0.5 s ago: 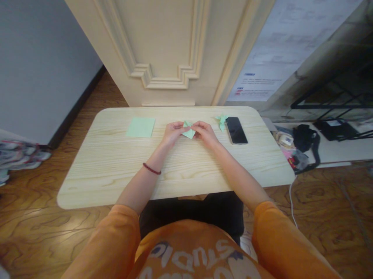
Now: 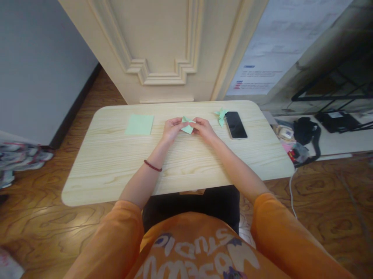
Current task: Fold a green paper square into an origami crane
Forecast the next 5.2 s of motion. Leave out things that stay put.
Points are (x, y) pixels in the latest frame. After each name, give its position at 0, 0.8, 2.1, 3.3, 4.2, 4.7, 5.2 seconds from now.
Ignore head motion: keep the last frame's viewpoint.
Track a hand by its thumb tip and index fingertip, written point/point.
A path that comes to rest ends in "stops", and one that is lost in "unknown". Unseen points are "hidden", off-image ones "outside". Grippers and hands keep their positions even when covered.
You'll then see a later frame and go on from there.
left hand: (191, 123)/(187, 121) (189, 121)/(185, 118) (187, 118)/(183, 116) (192, 128)/(189, 126) (195, 130)/(191, 131) stops
right hand: (188, 123)/(193, 126) (186, 131)/(192, 129) (188, 126)/(191, 128) (189, 122)/(190, 122) (190, 120)/(192, 122) (192, 117)/(192, 120) (191, 120)/(193, 123)

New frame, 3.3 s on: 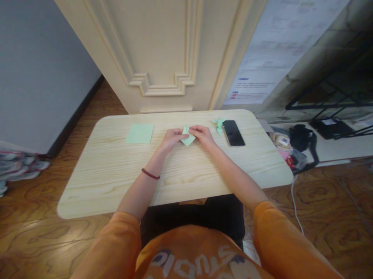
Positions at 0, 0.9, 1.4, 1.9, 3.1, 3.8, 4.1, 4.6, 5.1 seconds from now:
left hand: (191, 136)/(188, 134) (194, 138)/(190, 138) (193, 139)/(191, 139) (193, 138)/(190, 139) (192, 139)/(190, 139) (194, 138)/(189, 139) (194, 136)/(189, 137) (194, 135)/(189, 136) (189, 131)/(181, 127)

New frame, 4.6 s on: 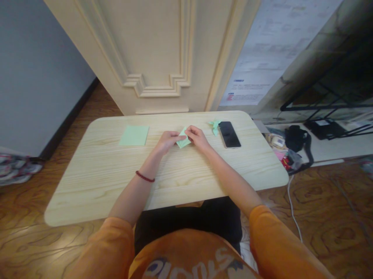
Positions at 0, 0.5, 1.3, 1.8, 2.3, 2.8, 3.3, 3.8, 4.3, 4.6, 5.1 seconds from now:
partly folded green origami paper: (184, 138) (180, 134) (180, 133) (180, 133) (180, 133) (180, 132) (179, 132) stops
left hand: (189, 137)/(184, 138) (185, 133)/(177, 129) (185, 135)/(176, 129) (186, 138)/(178, 132) (185, 139)/(181, 134) (184, 137)/(180, 134) (182, 138)/(178, 135) (182, 138)/(179, 134) (182, 132)/(175, 127) (180, 132)/(173, 127) (183, 133)/(181, 130)
right hand: (183, 130)/(188, 135) (183, 133)/(186, 134) (183, 135)/(185, 137) (183, 135)/(185, 138) (189, 129)/(191, 132) (184, 135)/(187, 137) (190, 130)/(192, 134) (183, 133)/(186, 133) stops

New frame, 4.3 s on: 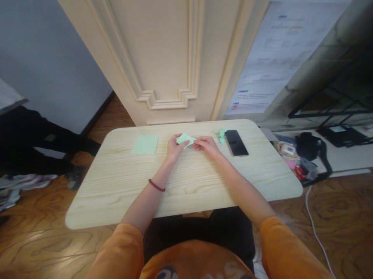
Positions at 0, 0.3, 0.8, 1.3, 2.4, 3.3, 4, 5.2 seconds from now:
partly folded green origami paper: (185, 139) (184, 140) (185, 141) (184, 143) (190, 139) (190, 138) (194, 141) (191, 143)
left hand: (190, 141)/(183, 136) (188, 140)/(181, 136) (190, 142)/(188, 139) (189, 138)/(187, 142) (192, 143)/(187, 134) (187, 135)/(187, 137) (192, 142)/(190, 138) (192, 142)/(191, 138)

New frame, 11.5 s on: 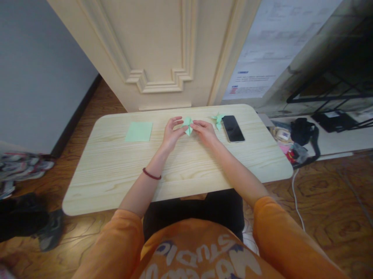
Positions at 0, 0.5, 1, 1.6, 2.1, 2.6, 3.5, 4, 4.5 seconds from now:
left hand: (188, 127)/(182, 119) (191, 131)/(185, 124) (191, 132)/(185, 125) (192, 132)/(185, 127) (191, 132)/(186, 127) (193, 133)/(187, 128) (192, 137)/(188, 130) stops

